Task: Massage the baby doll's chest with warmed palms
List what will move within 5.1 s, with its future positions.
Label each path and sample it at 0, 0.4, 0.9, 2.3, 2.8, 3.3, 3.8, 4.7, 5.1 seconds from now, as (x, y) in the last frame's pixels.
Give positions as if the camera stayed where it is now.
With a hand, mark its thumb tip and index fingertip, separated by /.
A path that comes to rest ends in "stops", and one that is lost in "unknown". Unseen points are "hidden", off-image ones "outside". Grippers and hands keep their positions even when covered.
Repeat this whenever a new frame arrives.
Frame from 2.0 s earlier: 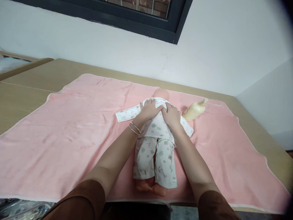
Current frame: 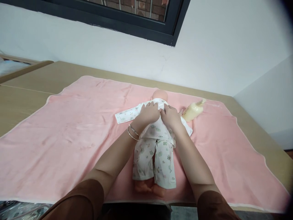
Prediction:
left hand: (159, 110)/(157, 106) (159, 106)/(155, 103) (158, 106)/(154, 104) (154, 92)/(158, 100) (159, 84)/(164, 90) (190, 95)/(202, 98) (178, 107)/(187, 109) (168, 93)/(180, 95) (191, 108)/(192, 91)
right hand: (162, 109)/(162, 106) (162, 107)/(163, 103) (162, 108)/(163, 105) (156, 110)/(157, 103) (169, 103)/(167, 91) (201, 100)/(194, 98) (197, 102)/(193, 98) (162, 118)/(160, 90) (183, 108)/(180, 82)

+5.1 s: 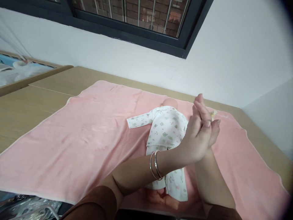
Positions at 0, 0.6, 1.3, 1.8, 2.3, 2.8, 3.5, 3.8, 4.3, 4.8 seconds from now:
left hand: (210, 120)/(209, 103) (174, 97)/(174, 87) (161, 107)/(165, 109) (162, 108)/(166, 112) (162, 108)/(166, 112) (163, 110)/(166, 111) (170, 115)/(171, 112) (168, 114)/(165, 111) (170, 117)/(166, 115) (169, 118)/(167, 115)
right hand: (201, 119)/(199, 95) (184, 124)/(171, 103) (165, 119)/(163, 112) (167, 117)/(165, 111) (168, 117)/(166, 110) (167, 117)/(166, 111) (173, 114)/(173, 116) stops

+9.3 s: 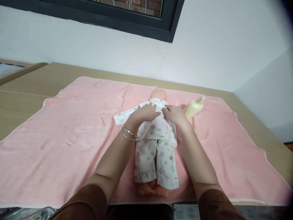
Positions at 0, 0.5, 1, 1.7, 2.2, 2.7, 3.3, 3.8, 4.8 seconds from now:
left hand: (160, 112)/(157, 109) (160, 107)/(156, 104) (160, 107)/(156, 102) (157, 113)/(156, 107) (160, 110)/(155, 103) (160, 109)/(155, 102) (160, 110)/(157, 110) (159, 105)/(154, 103) (151, 102)/(154, 102)
right hand: (164, 108)/(163, 113) (164, 105)/(163, 107) (164, 105)/(163, 107) (165, 109)/(163, 111) (163, 107)/(163, 104) (164, 106)/(163, 107) (164, 107)/(164, 111) (163, 106)/(164, 103) (162, 106)/(162, 99)

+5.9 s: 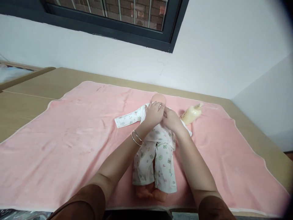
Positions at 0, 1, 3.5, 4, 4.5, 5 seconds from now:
left hand: (161, 104)/(164, 106) (182, 110)/(192, 112) (166, 106)/(175, 101) (156, 110)/(154, 106) (156, 110)/(156, 106) (147, 103)/(153, 104)
right hand: (162, 112)/(158, 106) (195, 105)/(194, 101) (169, 111)/(168, 90) (160, 112)/(159, 106) (159, 112)/(159, 106) (154, 115)/(157, 107)

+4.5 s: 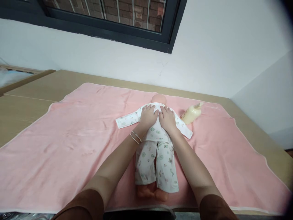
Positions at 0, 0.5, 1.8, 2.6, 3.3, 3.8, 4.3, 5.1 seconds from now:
left hand: (156, 110)/(156, 106) (148, 103)/(153, 105) (150, 105)/(155, 107) (156, 110)/(155, 108) (157, 113)/(155, 108) (155, 110)/(154, 108) (160, 114)/(157, 113) (157, 110)/(154, 108)
right hand: (160, 112)/(159, 107) (155, 116)/(158, 108) (156, 115)/(158, 107) (160, 112)/(163, 110) (160, 112)/(162, 108) (162, 111)/(162, 111) (162, 112)/(161, 115) (162, 111)/(163, 109)

